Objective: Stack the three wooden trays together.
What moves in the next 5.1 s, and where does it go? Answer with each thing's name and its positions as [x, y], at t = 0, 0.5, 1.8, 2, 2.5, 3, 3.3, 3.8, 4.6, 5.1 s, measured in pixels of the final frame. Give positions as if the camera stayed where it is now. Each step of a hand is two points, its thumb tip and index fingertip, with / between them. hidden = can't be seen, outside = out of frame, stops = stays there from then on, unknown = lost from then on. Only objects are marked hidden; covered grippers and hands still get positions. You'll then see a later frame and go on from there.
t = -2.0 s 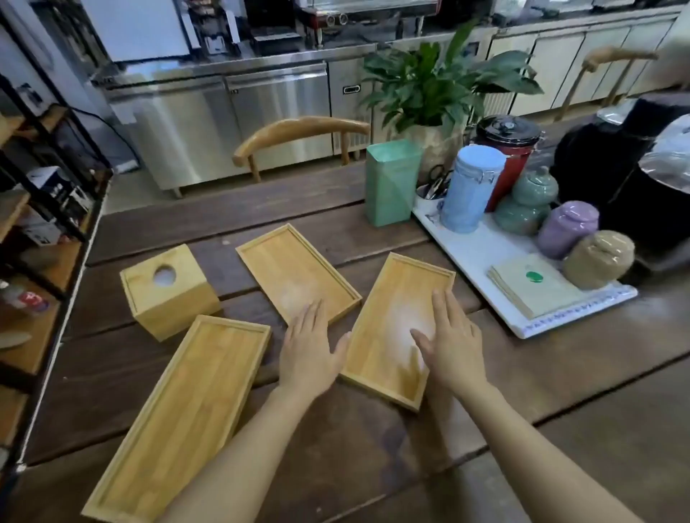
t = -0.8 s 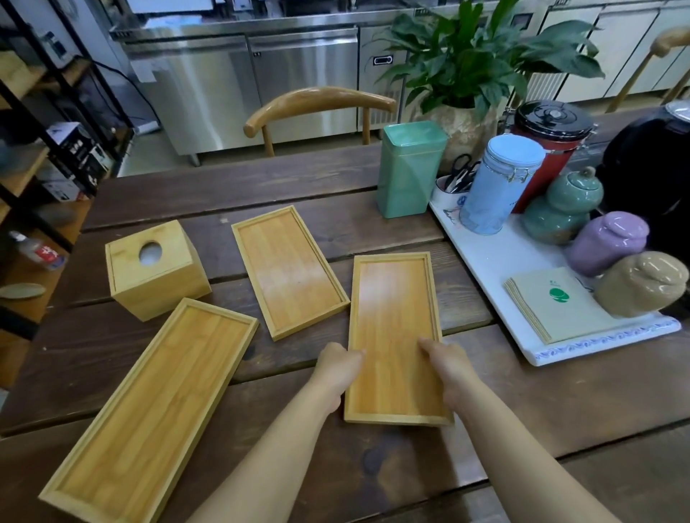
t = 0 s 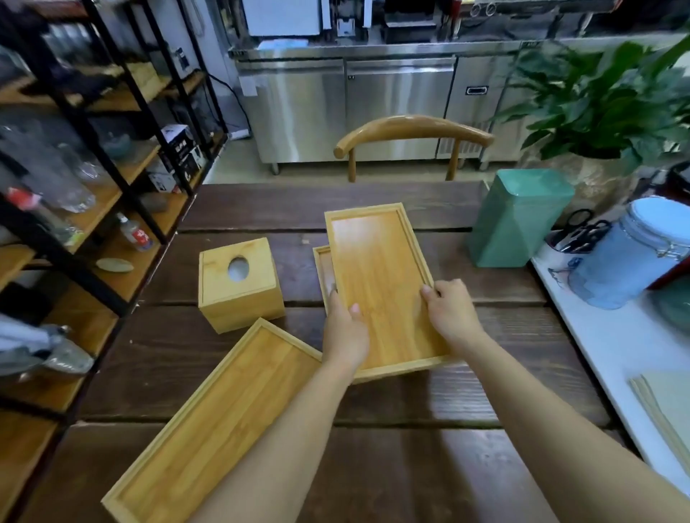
wooden tray: [384, 286] [370, 302] [328, 316] [268, 329] [211, 374] [229, 403] [228, 411] [225, 421] [220, 396] [247, 379]
wooden tray: [323, 270] [323, 270] [336, 325] [279, 331] [232, 371] [246, 405] [244, 415] [242, 426] [237, 400] [248, 353]
wooden tray: [221, 423] [221, 423] [221, 423] [221, 423] [221, 423] [221, 423] [221, 423] [221, 423] [223, 425] [211, 369]
left hand: [353, 300]/[346, 284] [341, 318]/[334, 301] [287, 281]/[277, 296] [222, 312]/[214, 329] [82, 427]/[110, 412] [119, 466]/[137, 492] [126, 471]/[141, 511] [144, 480]/[118, 514] [129, 457]/[100, 433] [183, 372]/[137, 286]
right hand: [425, 282]/[422, 302] [404, 294]/[403, 308] [374, 307]/[360, 290] [348, 303]/[353, 285] [302, 346]/[307, 309] [283, 336]/[296, 332] [265, 350]/[289, 334] [265, 353]/[288, 329] [299, 370]/[313, 327] [272, 379]/[267, 315]

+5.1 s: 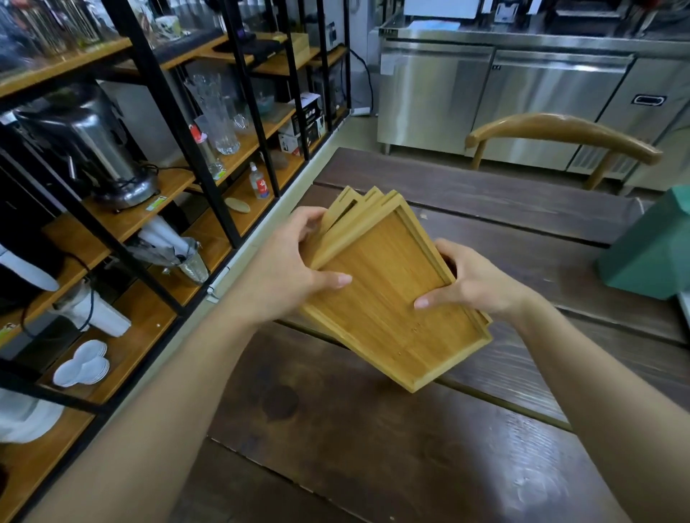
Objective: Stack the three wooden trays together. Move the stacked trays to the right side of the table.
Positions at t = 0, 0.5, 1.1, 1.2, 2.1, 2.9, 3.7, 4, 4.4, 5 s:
wooden tray: [396, 293] [456, 306] [530, 382] [543, 384] [678, 406] [682, 395] [684, 388] [682, 388] [686, 388] [687, 385]
wooden tray: [383, 283] [447, 305] [524, 384] [537, 386] [664, 407] [670, 398] [670, 393] [668, 392] [673, 393] [675, 390]
wooden tray: [369, 278] [444, 305] [524, 386] [537, 388] [660, 407] [665, 399] [665, 393] [663, 393] [668, 393] [670, 393]
left hand: [358, 270]/[336, 200] [426, 336]/[400, 299] [498, 380]/[487, 366] [510, 381]/[500, 367] [641, 406]/[599, 351] [649, 396]/[604, 342] [652, 376]/[604, 332] [647, 379]/[603, 334] [657, 377]/[603, 336] [645, 412]/[616, 373]
right hand: [409, 303]/[405, 257] [475, 309]/[460, 292] [553, 364]/[546, 352] [565, 366]/[558, 356] outside outside outside outside outside outside

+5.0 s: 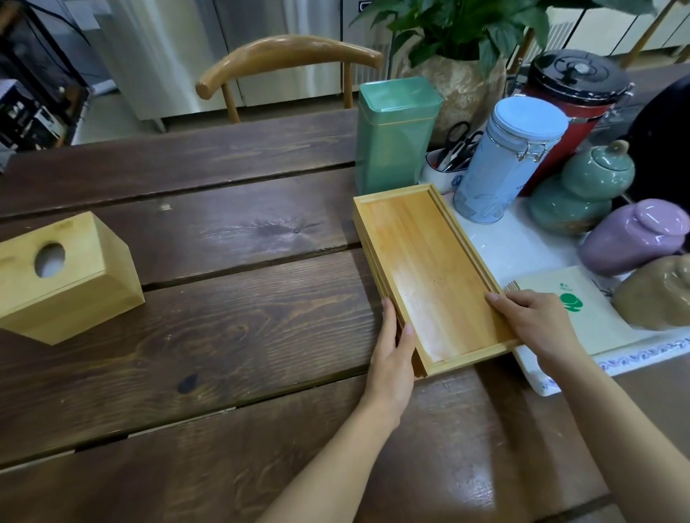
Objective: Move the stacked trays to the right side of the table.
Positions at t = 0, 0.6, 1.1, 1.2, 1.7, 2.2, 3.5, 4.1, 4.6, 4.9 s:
left hand: [411, 321]/[387, 293] [409, 319]/[387, 291] [408, 317]/[388, 290] [410, 316]/[390, 288] [458, 369]/[390, 299] [440, 371]/[386, 300] [430, 377]/[388, 314] [380, 237]/[356, 230] [383, 231]/[353, 217] [384, 233]/[354, 225]
right hand: [488, 291]/[491, 315] [487, 289]/[482, 294] [485, 287]/[483, 299] [486, 286]/[484, 298] [486, 284]/[484, 294] [485, 287]/[483, 298] [487, 289]/[482, 299] [447, 225]/[450, 223] [440, 215]/[432, 208] [447, 227]/[440, 216]

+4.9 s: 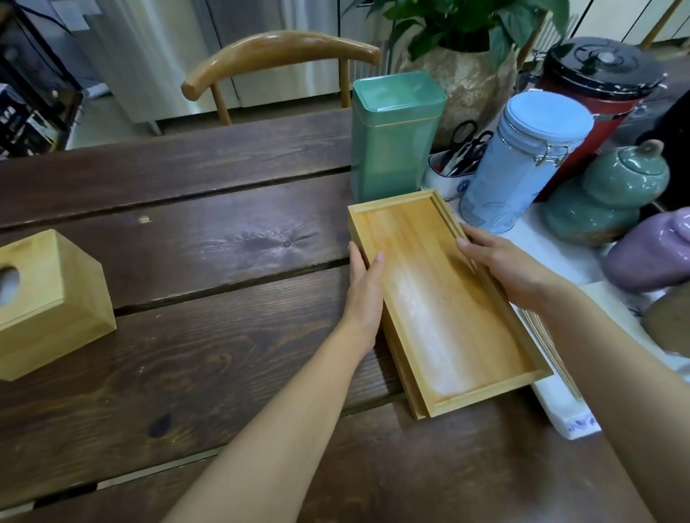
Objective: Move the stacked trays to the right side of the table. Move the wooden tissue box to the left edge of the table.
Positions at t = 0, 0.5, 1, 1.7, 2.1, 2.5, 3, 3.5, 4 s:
wooden tray: [440, 298] [433, 291] [422, 260] [422, 260] [422, 260] [422, 260] hidden hidden hidden
wooden tray: [433, 305] [428, 300] [410, 267] [410, 267] [410, 267] [410, 267] hidden hidden hidden
wooden tray: [427, 313] [423, 308] [404, 276] [404, 276] [404, 276] [404, 276] hidden hidden hidden
wooden tissue box: [41, 302] [41, 302] [41, 302] [41, 302] [35, 301] outside outside outside outside
left hand: [383, 248]/[350, 238] [409, 314]/[377, 288] [261, 336]/[229, 298] outside outside outside outside unknown
right hand: [454, 240]/[446, 227] [495, 299]/[482, 278] [409, 259]/[417, 226] [9, 308]/[72, 257] [0, 306]/[35, 275] outside outside unknown

